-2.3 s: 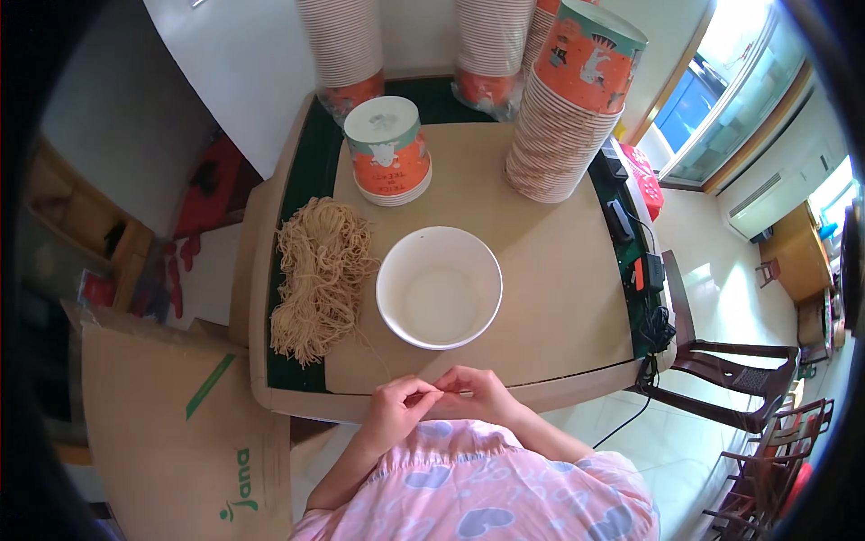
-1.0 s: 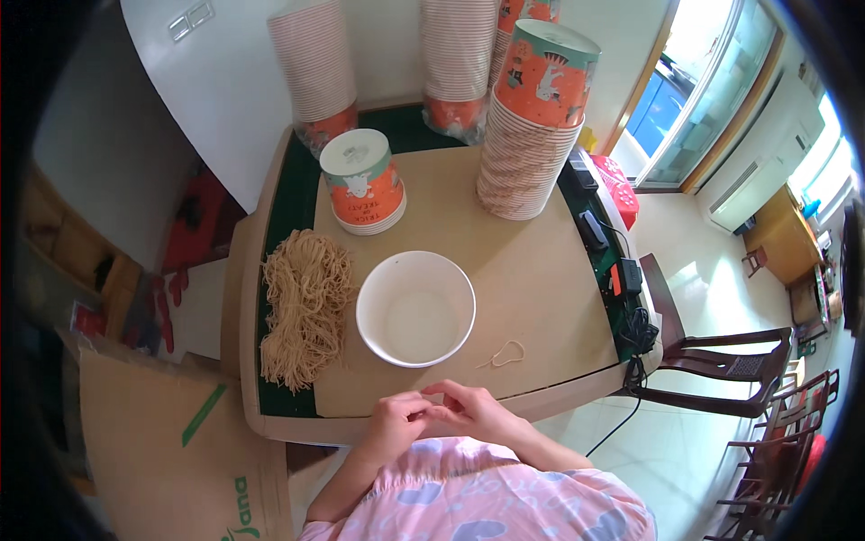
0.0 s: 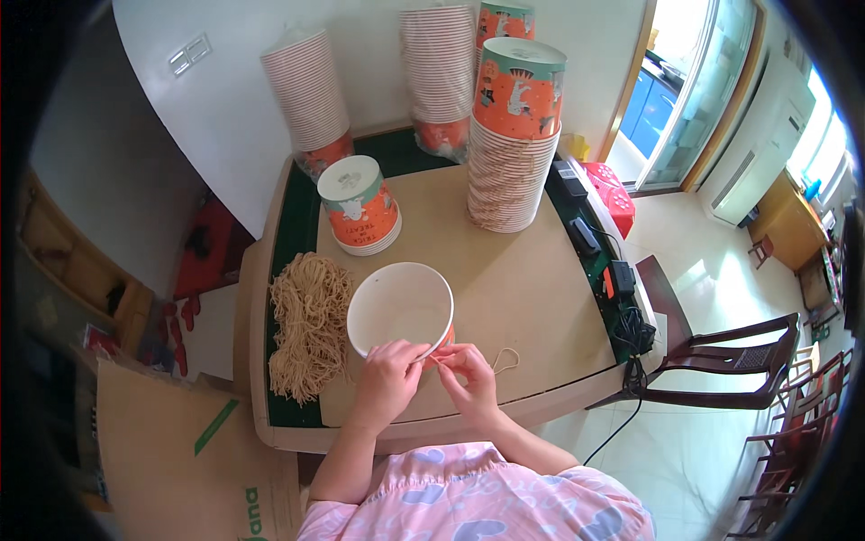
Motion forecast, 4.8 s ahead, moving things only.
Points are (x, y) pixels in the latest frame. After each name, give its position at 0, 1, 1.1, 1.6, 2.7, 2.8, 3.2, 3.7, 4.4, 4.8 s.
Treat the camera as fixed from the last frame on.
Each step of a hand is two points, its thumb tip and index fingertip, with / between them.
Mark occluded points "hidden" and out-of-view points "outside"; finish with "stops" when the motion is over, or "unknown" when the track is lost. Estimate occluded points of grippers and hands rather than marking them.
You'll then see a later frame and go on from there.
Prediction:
orange paper bucket with white interior: (401, 314) (408, 317) (408, 317) (412, 313) (420, 315) (423, 314) (422, 317) (405, 323) (405, 331) (403, 331)
piece of tan twine: (504, 360) (465, 388) (468, 386) (471, 374) (466, 381) (467, 381) (467, 381) (459, 381) stops
left hand: (421, 362)/(426, 348) (448, 340)/(448, 337) (446, 338)/(444, 336) (448, 337)/(445, 325) (463, 313)/(456, 330) (464, 316)/(455, 331) (460, 311)/(457, 320) (461, 332)/(459, 331) (452, 341)/(449, 340) (450, 335)/(447, 332)
right hand: (441, 368)/(441, 366) (464, 344)/(464, 339) (468, 343)/(467, 336) (456, 337)/(449, 310) (460, 330)/(458, 325) (458, 335)/(455, 331) (459, 333)/(458, 329) (470, 322)/(470, 322) (467, 324)/(462, 324) (462, 334)/(456, 325)

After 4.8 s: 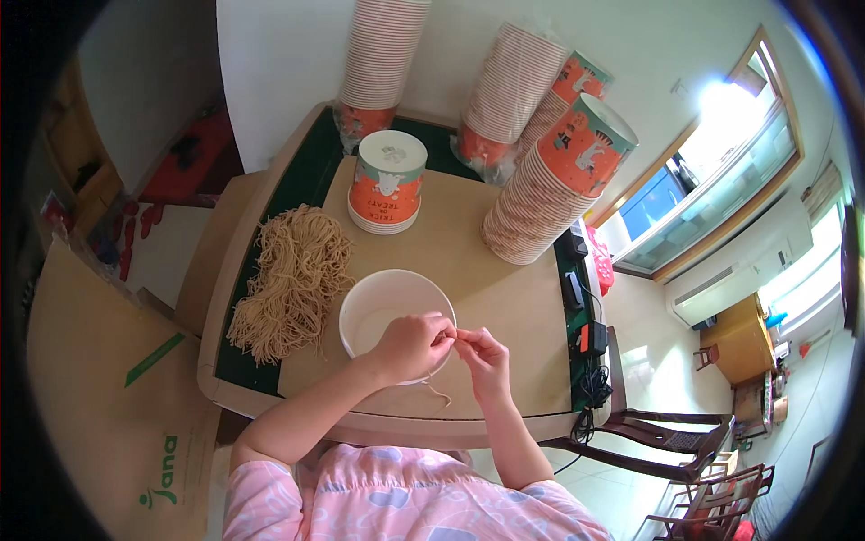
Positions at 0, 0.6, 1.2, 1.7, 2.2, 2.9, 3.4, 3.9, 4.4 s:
left hand: (449, 341)/(446, 337) (447, 333)/(446, 330) (447, 336)/(443, 334) (433, 334)/(430, 334) (438, 340)/(437, 331) (432, 340)/(431, 332) (429, 338)/(429, 325) (432, 330)/(433, 329) (439, 339)/(434, 345)
right hand: (456, 343)/(453, 334) (458, 334)/(455, 332) (454, 339)/(453, 334) (447, 345)/(450, 329) stops

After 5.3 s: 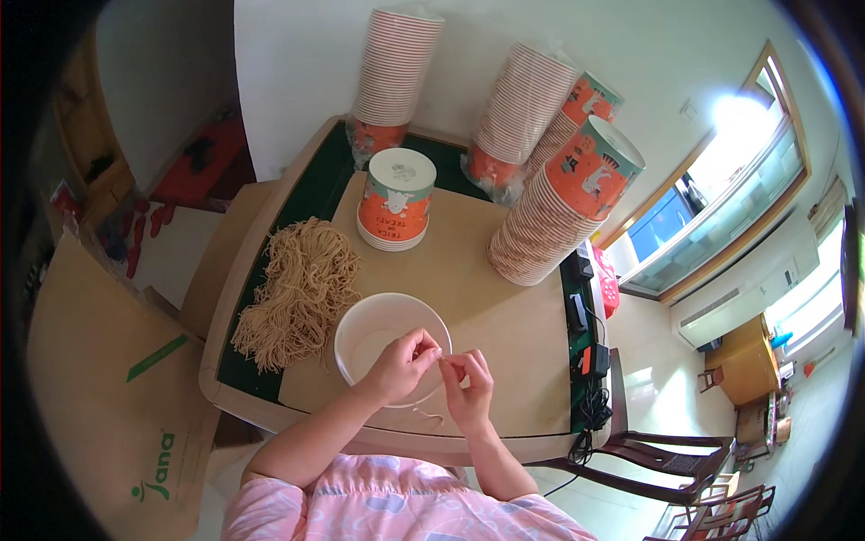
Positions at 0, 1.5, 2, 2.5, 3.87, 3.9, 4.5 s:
orange paper bucket with white interior: (392, 346) (392, 349) (422, 332) (430, 298) (431, 290) stops
piece of tan twine: (422, 411) (450, 359) (454, 322) (417, 336) (432, 360) (431, 359) (423, 290)
left hand: (438, 353)/(435, 354) (446, 359)/(442, 366) (423, 350)/(439, 346) (394, 332)/(413, 320) (428, 351)/(435, 339) (428, 349)/(433, 338) (437, 330)/(448, 323)
right hand: (444, 363)/(446, 364) (454, 364)/(458, 363) (477, 309)/(479, 307) (421, 350)/(417, 331) (444, 384)/(446, 375) (445, 380)/(450, 373) (444, 354)/(451, 349)

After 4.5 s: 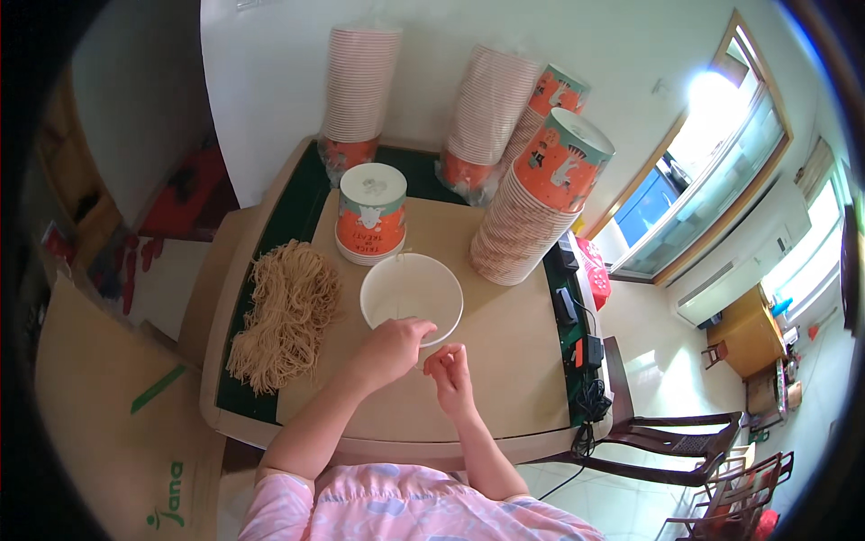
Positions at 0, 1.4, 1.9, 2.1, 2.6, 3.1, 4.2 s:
orange paper bucket with white interior: (411, 300) (413, 299) (413, 301) (414, 302) (413, 302) (399, 307) (396, 319)
piece of tan twine: (404, 300) (409, 292) (405, 292) (404, 292) (404, 292) (376, 299) (373, 312)
right hand: (432, 361)/(439, 356) (432, 362)/(433, 367) (425, 360)/(426, 364) (426, 361)/(426, 363) (429, 355)/(425, 357) (431, 351)/(427, 353) (435, 355)/(438, 338)

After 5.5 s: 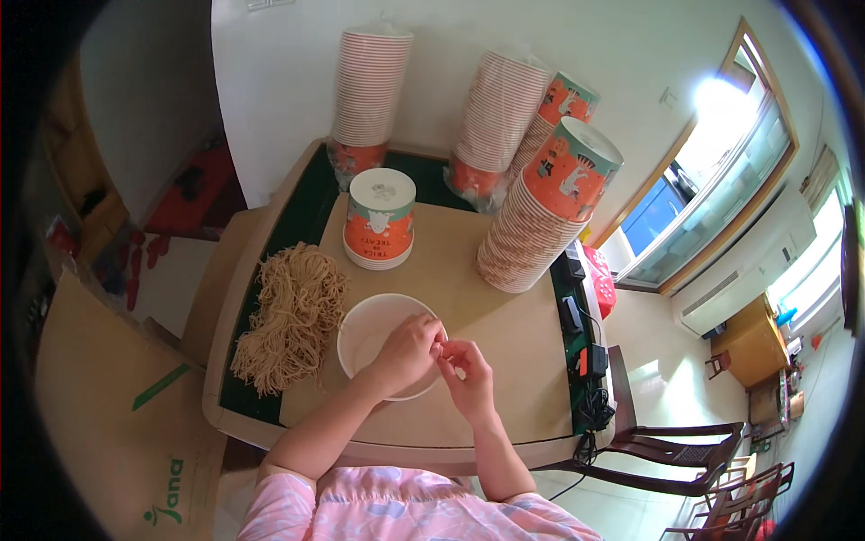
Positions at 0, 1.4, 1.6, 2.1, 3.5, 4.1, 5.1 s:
left hand: (436, 348)/(437, 338) (438, 348)/(440, 340) (440, 349)/(441, 345) (438, 346)/(432, 341) (446, 367)/(445, 364) (451, 361)/(448, 359) (451, 367)/(446, 368)
right hand: (439, 360)/(444, 345) (438, 360)/(443, 349) (438, 361)/(443, 351) (438, 361)/(443, 349) (451, 358)/(460, 353) (458, 357)/(466, 354) (452, 362)/(455, 365)

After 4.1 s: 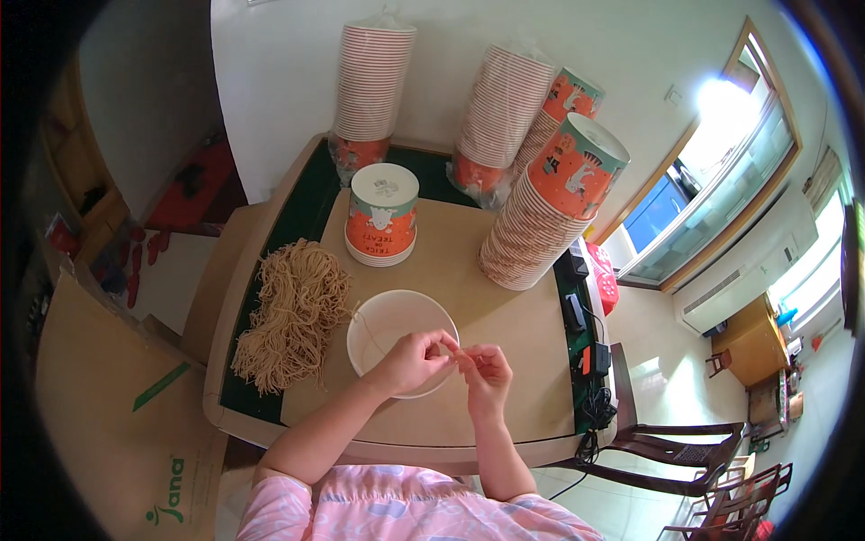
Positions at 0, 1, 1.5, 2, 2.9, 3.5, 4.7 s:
piece of tan twine: (373, 338) (373, 339) (372, 338) (371, 338) (372, 338) (372, 339) (436, 351)
left hand: (454, 360)/(450, 357) (454, 366)/(448, 367) (452, 366)/(448, 365) (449, 364)/(446, 365) (449, 365)/(447, 365) (448, 363)/(443, 363) (438, 339)/(440, 337)
right hand: (461, 356)/(469, 353) (455, 360)/(458, 364) (459, 357)/(457, 366) (456, 360)/(459, 361) (460, 359)/(457, 356) (455, 362)/(456, 363) (441, 364)/(446, 361)

